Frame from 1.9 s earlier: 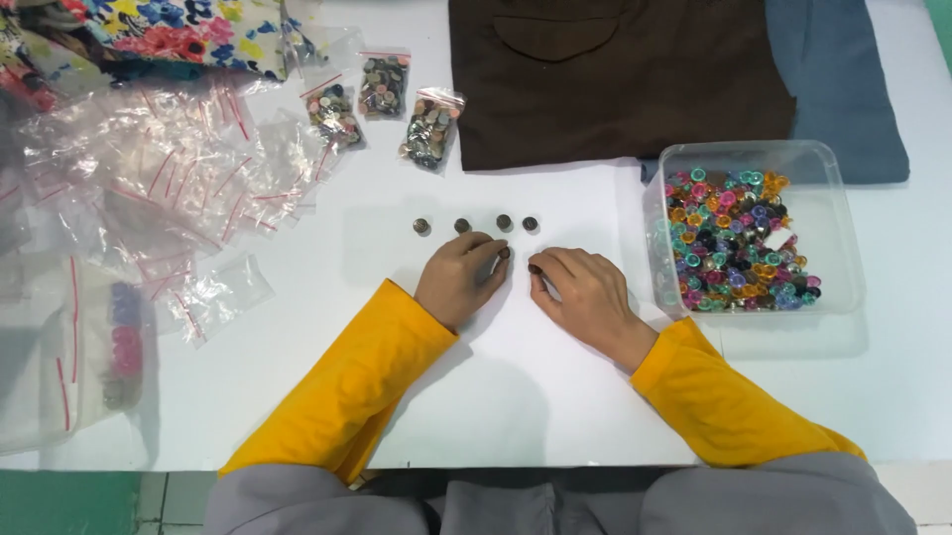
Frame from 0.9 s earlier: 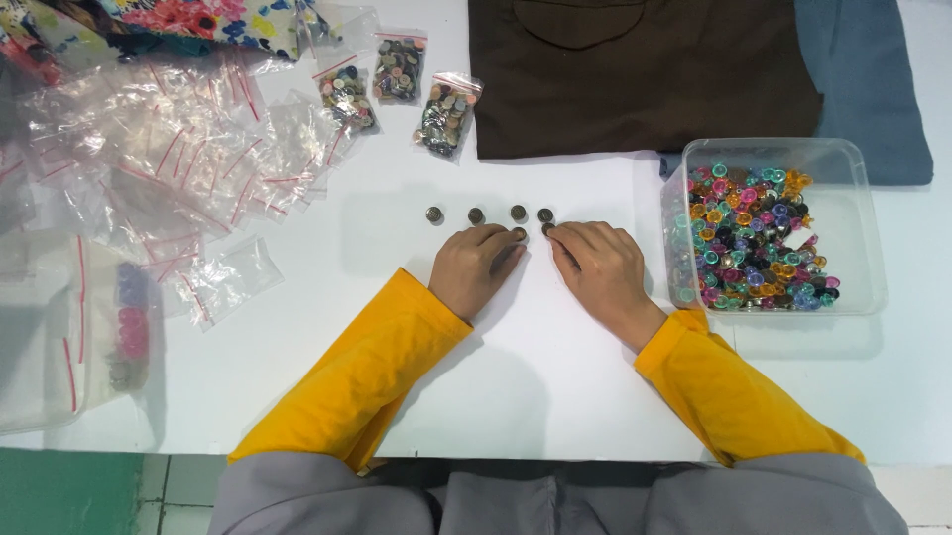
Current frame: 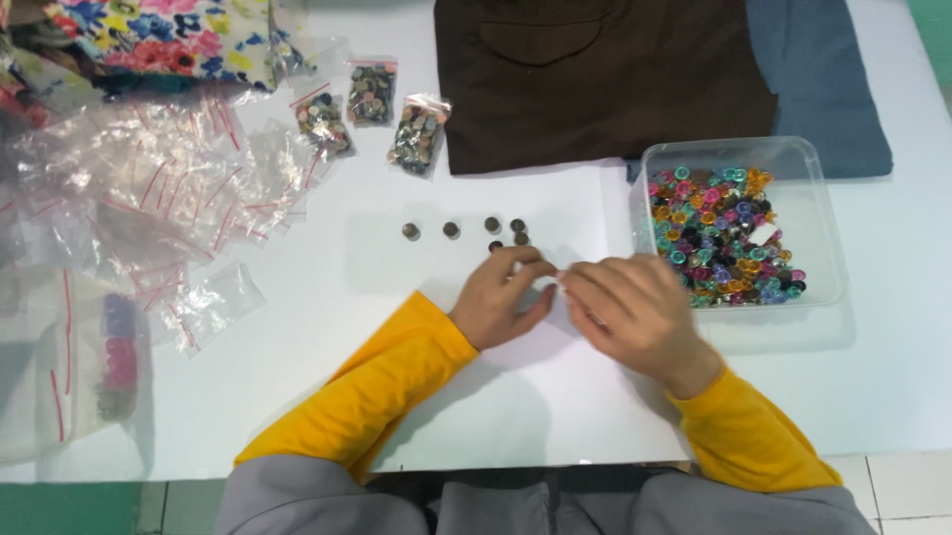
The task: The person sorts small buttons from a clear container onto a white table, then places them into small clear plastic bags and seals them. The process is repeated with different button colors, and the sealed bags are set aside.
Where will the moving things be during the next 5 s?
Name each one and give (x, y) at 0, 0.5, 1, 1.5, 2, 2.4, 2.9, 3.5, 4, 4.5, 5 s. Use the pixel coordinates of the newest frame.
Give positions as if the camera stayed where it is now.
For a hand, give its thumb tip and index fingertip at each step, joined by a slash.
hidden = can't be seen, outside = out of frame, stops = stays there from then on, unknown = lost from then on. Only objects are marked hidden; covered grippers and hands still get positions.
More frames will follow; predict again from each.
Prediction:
dark round button: hidden hidden hidden hidden hidden hidden (713, 210) (455, 237) (425, 260) (407, 252) (401, 254)
left hand: (553, 289)/(555, 268) (685, 265)/(691, 256) (693, 224)/(695, 212) (732, 224)/(726, 213) (700, 224)/(709, 214) (694, 228)/(706, 216) (712, 226)/(727, 210) (464, 251)/(459, 227) (428, 273)/(426, 249) (412, 259)/(408, 248) (410, 265)/(406, 255)
right hand: (566, 295)/(562, 282) (701, 283)/(706, 259) (722, 237)/(716, 221) (718, 228)/(732, 214) (748, 277)/(748, 253) (747, 272)/(738, 252) (743, 221)/(735, 215) (575, 284)/(570, 272) (437, 269)/(432, 258) (435, 260)/(434, 250) (476, 256)/(479, 244)

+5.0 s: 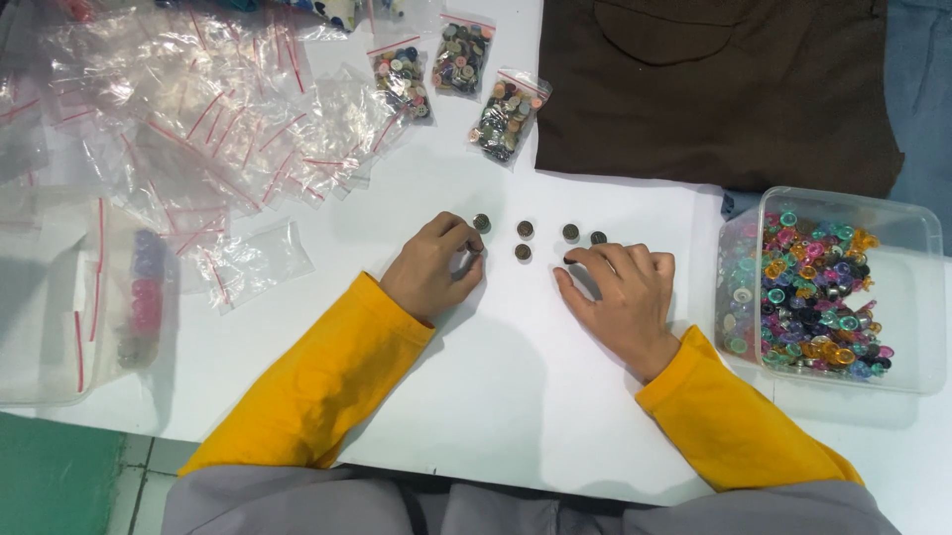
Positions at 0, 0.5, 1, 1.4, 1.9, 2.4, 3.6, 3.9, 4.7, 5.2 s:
left hand: (482, 261)/(478, 249) (478, 254)/(476, 242) (489, 257)/(476, 239) (535, 279)/(530, 259) (803, 278)/(840, 254) (750, 277)/(783, 245) (742, 283)/(750, 282) (740, 281)/(751, 279) (804, 292)/(814, 285) (801, 280)/(834, 272)
right hand: (561, 269)/(569, 257) (566, 258)/(569, 252) (567, 263)/(572, 253) (586, 290)/(586, 284) (816, 344)/(843, 272) (810, 307)/(834, 245) (857, 306)/(861, 266) (867, 302)/(870, 269) (834, 321)/(841, 309) (803, 284)/(819, 267)

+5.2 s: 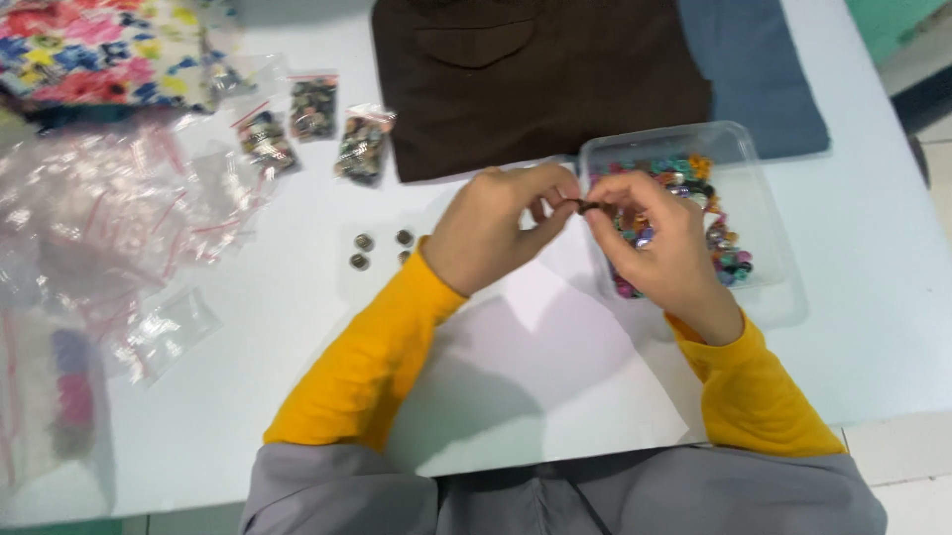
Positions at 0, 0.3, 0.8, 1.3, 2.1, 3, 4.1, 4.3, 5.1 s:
dark round button: (576, 205) (364, 238) (309, 267) (308, 261) (271, 267) hidden hidden hidden hidden
dark round button: (589, 205) (389, 237) (295, 253) (286, 251) (272, 257) hidden hidden hidden hidden
small clear zip bag: hidden hidden hidden hidden (202, 244) (248, 264) (270, 275) (275, 274) (231, 253)
left hand: (570, 212)/(579, 197) (360, 239)/(366, 226) (305, 267)/(303, 259) (300, 261)/(298, 257) (238, 232)/(231, 230) (270, 255)/(258, 236) (316, 286)/(269, 231) (322, 289)/(276, 232) (280, 258)/(213, 201)
right hand: (587, 215)/(587, 197) (405, 229)/(383, 223) (301, 242)/(297, 244) (290, 248)/(287, 245) (252, 239)/(244, 231) (256, 259)/(256, 254) (284, 259)/(268, 254) (274, 256)/(283, 253) (308, 266)/(302, 264)

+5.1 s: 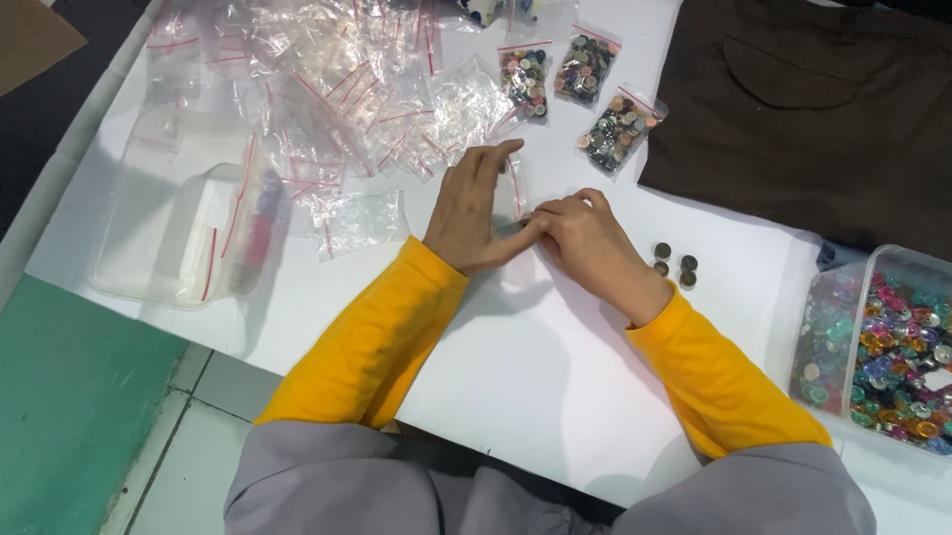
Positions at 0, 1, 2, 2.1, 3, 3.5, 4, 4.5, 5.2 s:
dark round button: hidden (580, 226) (599, 196) (576, 216) hidden hidden hidden hidden hidden
dark round button: (660, 269) (660, 269) (660, 269) hidden hidden hidden hidden (680, 275) hidden
dark round button: (565, 240) (565, 240) (595, 198) (573, 220) hidden hidden hidden hidden hidden
small clear zip bag: (503, 193) (536, 215) (537, 226) (540, 233) (528, 247) (534, 240) (625, 284) (613, 268) (591, 246)
left hand: (542, 220)/(519, 138) (570, 240)/(552, 168) (545, 239)/(572, 189) (546, 249)/(574, 205) (544, 217)/(572, 226) (535, 192)/(576, 188) (625, 267)/(678, 270) (623, 233)/(667, 244) (608, 213)/(651, 211)
right hand: (539, 233)/(530, 226) (576, 202)/(564, 192) (595, 211)/(590, 189) (573, 225)/(567, 206) (567, 220)/(562, 217) (618, 268)/(604, 258) (681, 265)/(675, 243) (685, 242)/(681, 223) (691, 227)/(684, 214)

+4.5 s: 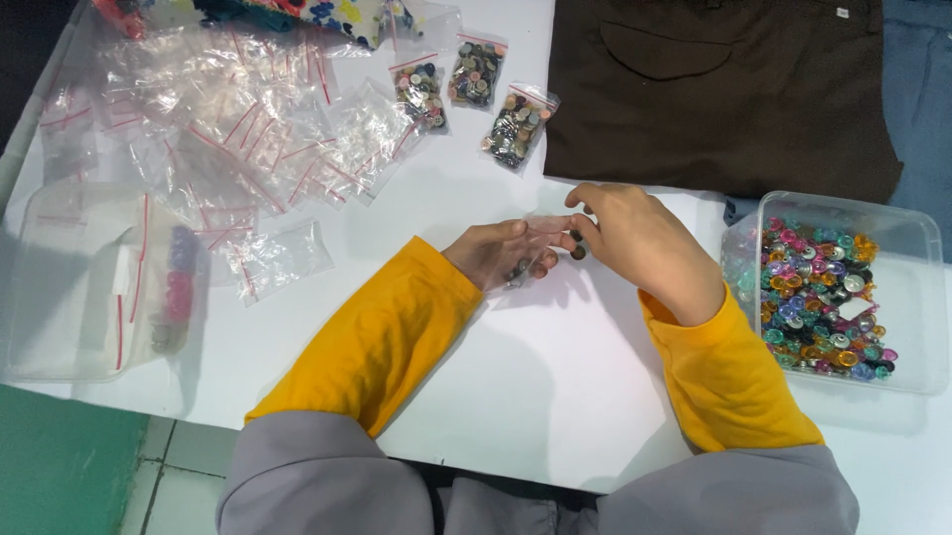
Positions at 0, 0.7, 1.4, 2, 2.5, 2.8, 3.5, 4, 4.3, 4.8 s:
small clear zip bag: (524, 256) (497, 239) (505, 265) (501, 245) (505, 254) (509, 253) (523, 188) (524, 175) (529, 166) (529, 187)
left hand: (520, 222)/(573, 223) (498, 205)/(551, 196) (512, 247)/(564, 244) (491, 182)/(559, 199) (504, 210)/(562, 231) (504, 207)/(559, 234) (520, 192)/(518, 158) (522, 196)/(514, 174) (521, 203)/(517, 189) (512, 208)/(507, 202)
right hand: (579, 219)/(575, 202) (576, 205)/(567, 194) (529, 234)/(522, 224) (590, 254)/(579, 248) (525, 223)/(518, 216) (529, 208)/(517, 203) (528, 193)/(540, 152) (531, 186)/(530, 189) (543, 180)/(533, 179) (539, 191)/(534, 192)

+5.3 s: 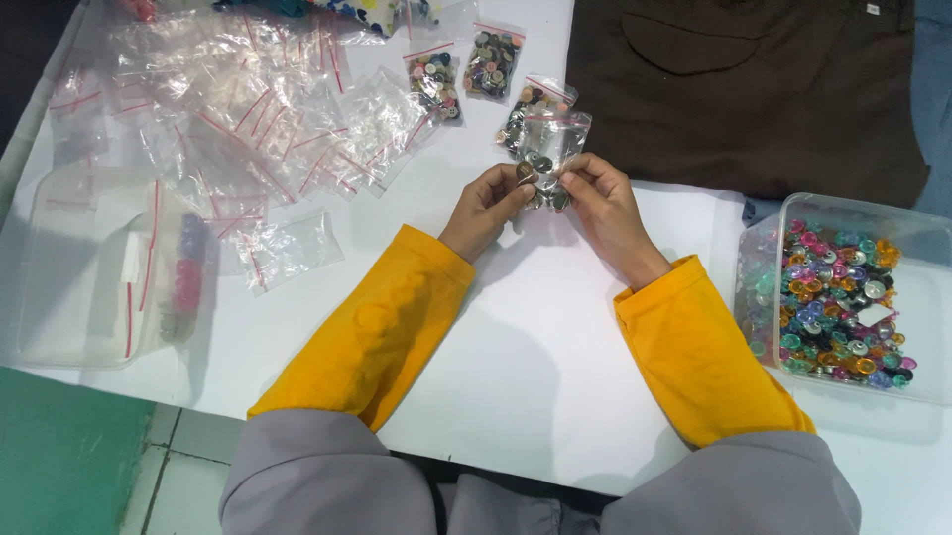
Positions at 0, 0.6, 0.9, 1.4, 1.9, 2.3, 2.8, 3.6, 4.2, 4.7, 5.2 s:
small clear zip bag: (550, 160) (557, 169) (573, 165) (568, 165) (568, 165) (570, 165) (554, 183) (555, 181) (557, 171) (553, 176) (555, 187)
left hand: (532, 192)/(533, 183) (542, 212)/(537, 205) (552, 206)/(550, 188) (534, 195)/(531, 175) (539, 200)/(534, 171) (543, 199)/(541, 170) (536, 209)/(536, 189) (536, 193)/(541, 183) (541, 195)/(543, 171) (533, 190)/(536, 175) (536, 210)/(539, 179)
right hand: (562, 174)/(557, 173) (540, 193)/(542, 183) (548, 186)/(548, 174) (540, 204)/(544, 180) (544, 191)/(551, 169) (546, 191)/(549, 167) (538, 207)/(542, 181) (553, 176)/(549, 175) (549, 188)/(551, 172) stops

